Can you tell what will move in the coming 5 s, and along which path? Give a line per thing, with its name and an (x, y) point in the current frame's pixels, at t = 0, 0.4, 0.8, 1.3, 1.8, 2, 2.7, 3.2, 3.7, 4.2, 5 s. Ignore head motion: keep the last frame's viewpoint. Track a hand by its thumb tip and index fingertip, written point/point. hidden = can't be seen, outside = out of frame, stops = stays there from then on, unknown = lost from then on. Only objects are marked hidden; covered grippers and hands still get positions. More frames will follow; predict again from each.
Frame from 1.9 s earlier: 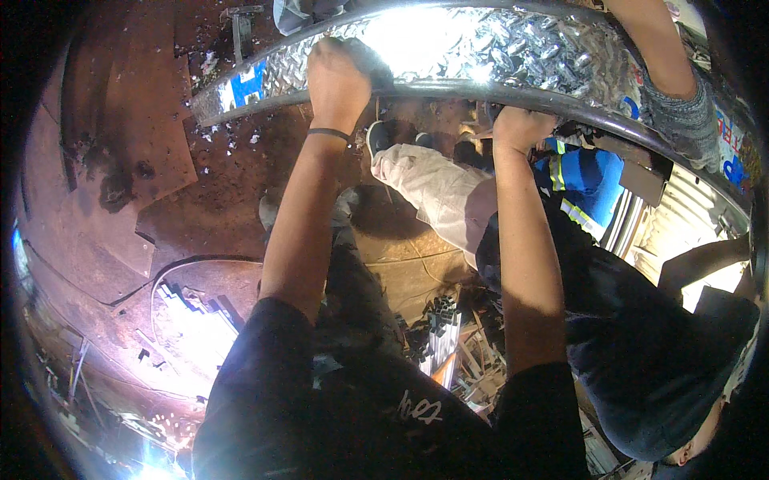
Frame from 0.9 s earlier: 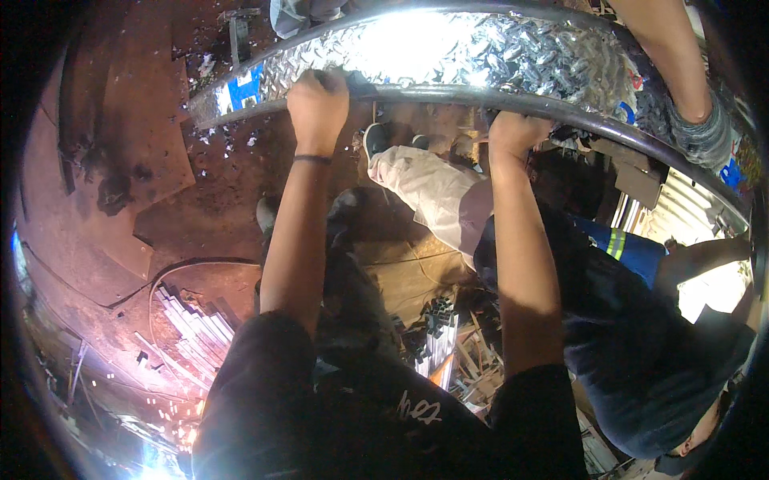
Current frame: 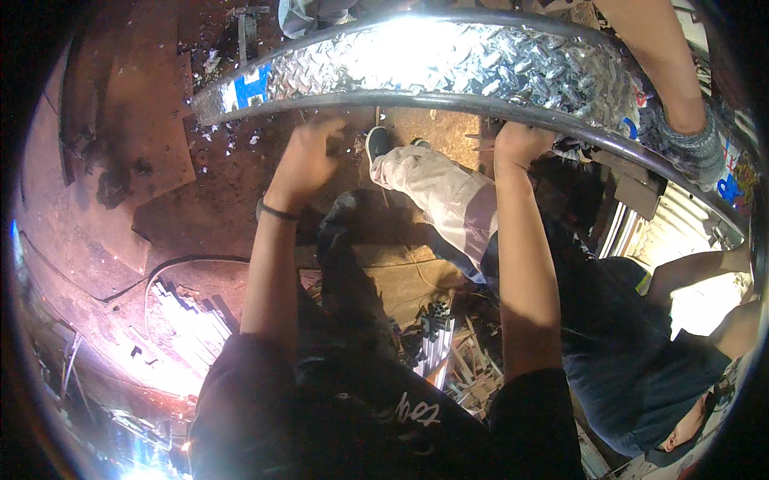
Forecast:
left hand: (342, 132)/(339, 128) (365, 53)/(352, 37) (356, 45)/(351, 23) (345, 50)/(347, 34) (332, 25)/(332, 11) (340, 39)/(334, 28) (387, 46)/(376, 21) (363, 44)/(365, 30) (358, 54)/(367, 33) (359, 49)/(358, 30) (352, 22)/(352, 22)
right hand: (523, 99)/(525, 105) (523, 97)/(525, 106) (523, 99)/(524, 105) (522, 101)/(524, 110) (527, 100)/(535, 102) (527, 101)/(537, 103) (538, 109)/(549, 106) (529, 112)/(544, 113) (533, 113)/(549, 112) (548, 129)/(564, 127) (551, 129)/(561, 125)

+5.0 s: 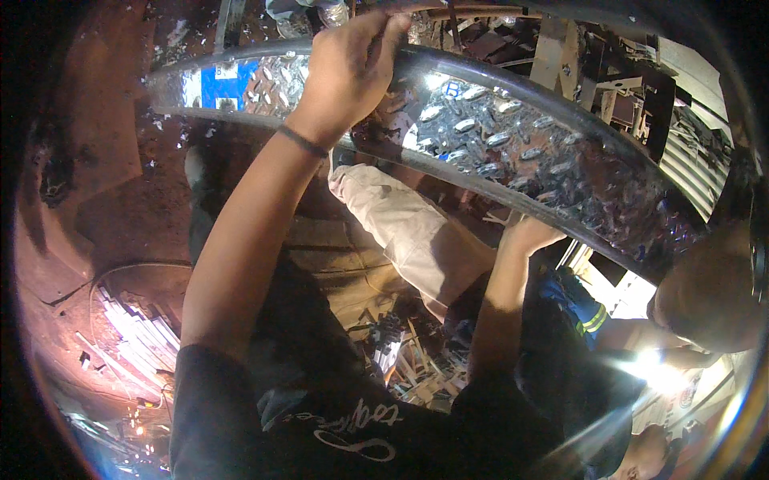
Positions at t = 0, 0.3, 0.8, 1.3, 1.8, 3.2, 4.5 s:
left hand: (395, 41)/(392, 41) (398, 95)/(423, 69) (430, 88)/(429, 68) (401, 70)/(415, 55) (404, 81)/(429, 58) (435, 115)/(443, 77) (424, 112)/(436, 74)

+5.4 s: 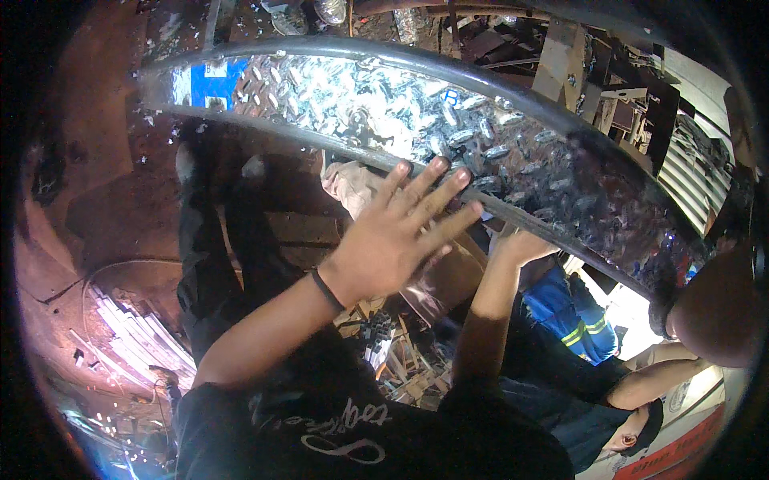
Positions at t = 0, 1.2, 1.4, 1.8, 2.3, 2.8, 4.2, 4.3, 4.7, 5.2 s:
left hand: (434, 241)/(471, 204) (396, 120)/(397, 100) (402, 132)/(401, 108) (362, 95)/(362, 84) (394, 129)/(408, 121) (403, 107)/(396, 81) (413, 175)/(419, 133) (417, 176)/(422, 129) (406, 121)/(405, 60) (368, 31)/(349, 43)
right hand: (536, 199)/(561, 200) (549, 206)/(564, 205) (552, 206)/(567, 202) (549, 205)/(569, 204) (536, 204)/(558, 205) (545, 205)/(562, 211) (549, 206)/(568, 203) (550, 206)/(568, 203) (550, 212)/(564, 215) (379, 215)/(432, 163)

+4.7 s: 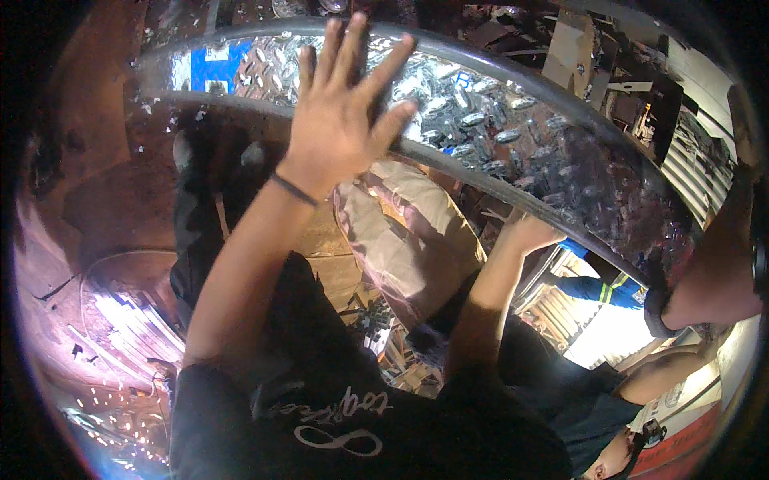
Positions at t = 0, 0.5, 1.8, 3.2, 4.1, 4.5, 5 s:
left hand: (413, 103)/(413, 42) (374, 13)/(354, 26) (367, 16)/(350, 27) (372, 18)/(355, 27) stops
right hand: (554, 199)/(568, 202) (386, 197)/(440, 145) (359, 151)/(379, 134) (398, 147)/(422, 128) (432, 130)/(439, 136) (431, 142)/(437, 124) (429, 127)/(432, 139)

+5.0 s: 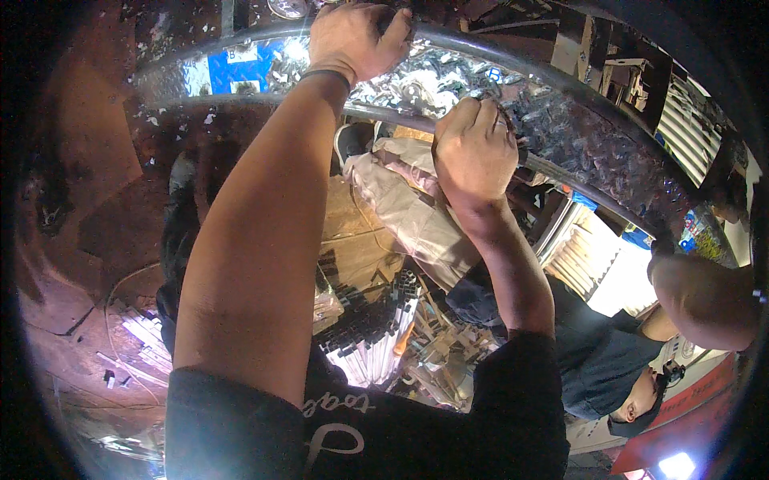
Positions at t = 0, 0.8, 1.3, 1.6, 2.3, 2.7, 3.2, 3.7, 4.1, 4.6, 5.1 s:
right hand: (461, 112)/(466, 122) (474, 121)/(470, 110) (476, 101)/(462, 85) (481, 104)/(467, 96) (508, 86)/(514, 81) (477, 159)/(493, 126) (476, 153)/(499, 120) (469, 152)/(485, 121) (483, 154)/(506, 124) (442, 150)/(459, 126) (458, 136)/(464, 129)

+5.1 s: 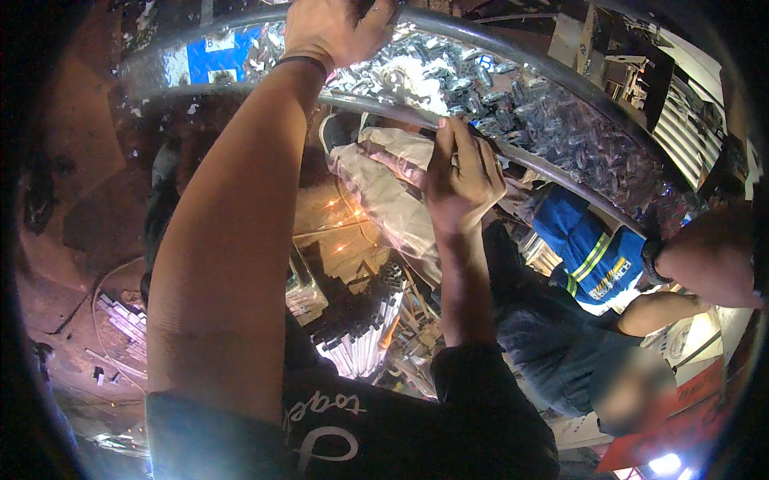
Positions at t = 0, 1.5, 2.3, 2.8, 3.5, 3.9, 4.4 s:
left hand: outside/(367, 9) outside/(366, 10) (400, 9)/(369, 3) (417, 104)/(419, 4) (422, 110)/(409, 7) (408, 107)/(403, 6) (421, 109)/(419, 6)
right hand: (445, 128)/(452, 120) (439, 125)/(447, 114) (575, 113)/(610, 97) (558, 96)/(598, 86) (538, 93)/(578, 79) (540, 90)/(574, 79) (545, 97)/(568, 78)

